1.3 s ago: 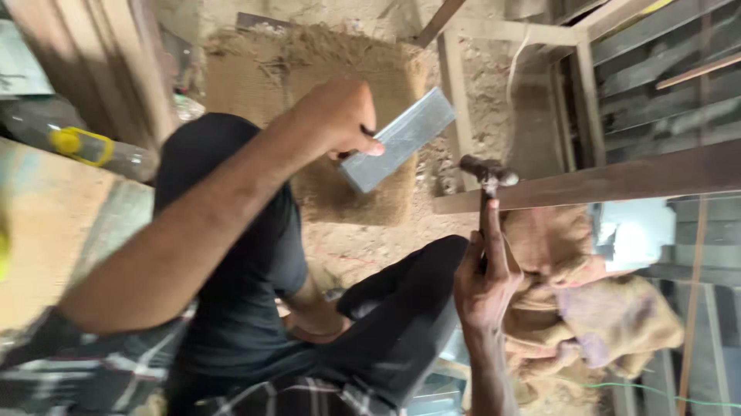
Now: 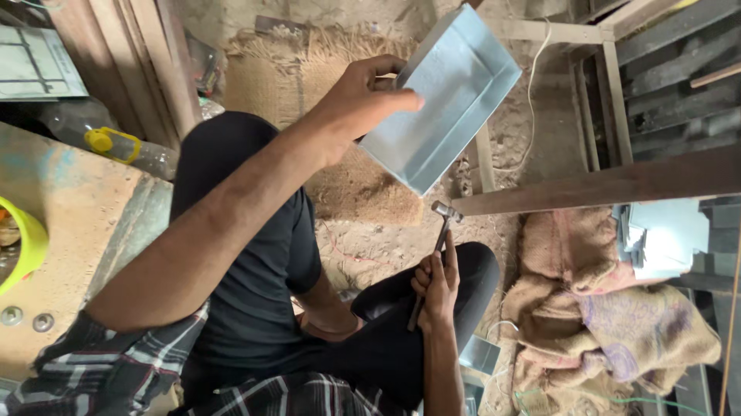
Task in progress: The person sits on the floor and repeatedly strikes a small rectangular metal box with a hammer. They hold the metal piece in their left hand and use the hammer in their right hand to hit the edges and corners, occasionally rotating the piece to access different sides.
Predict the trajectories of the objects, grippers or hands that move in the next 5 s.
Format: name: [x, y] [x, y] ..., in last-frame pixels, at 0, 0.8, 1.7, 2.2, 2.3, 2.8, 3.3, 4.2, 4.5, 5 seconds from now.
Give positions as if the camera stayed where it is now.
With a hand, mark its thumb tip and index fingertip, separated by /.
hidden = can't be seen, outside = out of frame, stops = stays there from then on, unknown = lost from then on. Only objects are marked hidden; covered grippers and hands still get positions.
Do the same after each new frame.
rectangular sheet-metal box: [440, 102] [379, 127] [382, 138] [389, 172] [387, 168] [390, 148] [380, 143] [411, 161] [414, 163] [416, 172]
ball-peen hammer: [439, 240] [451, 224] [439, 238] [471, 253] [471, 252] [482, 259] [473, 257] [450, 232] [603, 336] [527, 252]
left hand: [418, 108]/[417, 89] [375, 122]/[368, 108] [371, 139]/[358, 116] [388, 198]/[374, 114] [389, 205]/[374, 119] [384, 182]/[415, 144] [366, 162]/[403, 167] [409, 176]/[410, 126] [412, 179]/[405, 138] [415, 186]/[404, 153]
right hand: [433, 257]/[449, 234] [443, 247]/[432, 243] [435, 260]/[428, 269] [459, 268]/[443, 276] [461, 269]/[444, 275] [471, 276]/[455, 280] [461, 272]/[445, 276] [448, 261]/[437, 262] [546, 298]/[541, 271] [504, 261]/[486, 269]

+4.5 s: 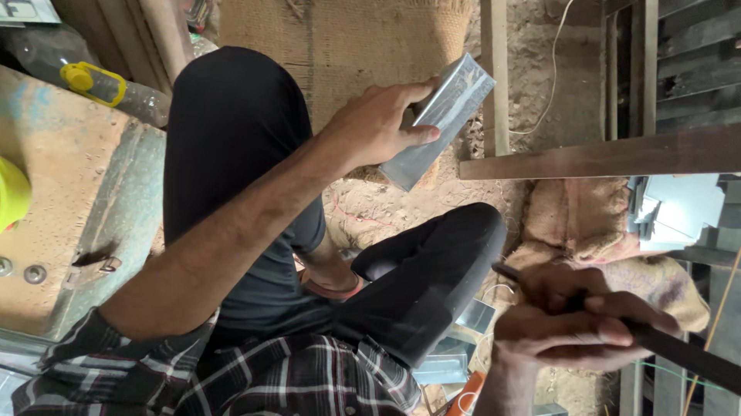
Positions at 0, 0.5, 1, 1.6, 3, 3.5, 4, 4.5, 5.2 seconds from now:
rectangular sheet-metal box: [438, 122] [439, 133] [466, 129] [472, 49] [404, 92] [405, 94] [405, 87] [411, 72] [418, 43]
ball-peen hammer: [648, 335] [563, 233] [443, 212] [428, 212] [457, 167] [556, 163] [612, 195] [488, 172] [462, 160]
left hand: [435, 142]/[429, 92] [438, 151]/[426, 111] [451, 140]/[455, 91] [393, 37]/[447, 84] [396, 101]/[394, 68] [395, 103]/[393, 74] [394, 100]/[392, 70] [407, 121]/[382, 63] [406, 85]/[392, 17]
right hand: [584, 288]/[580, 257] [536, 242]/[513, 248] [446, 206]/[432, 210] [435, 206]/[422, 213] [465, 178]/[461, 179] [530, 187]/[517, 179] [551, 190]/[531, 188] [482, 199]/[467, 188] [454, 194]/[465, 160]

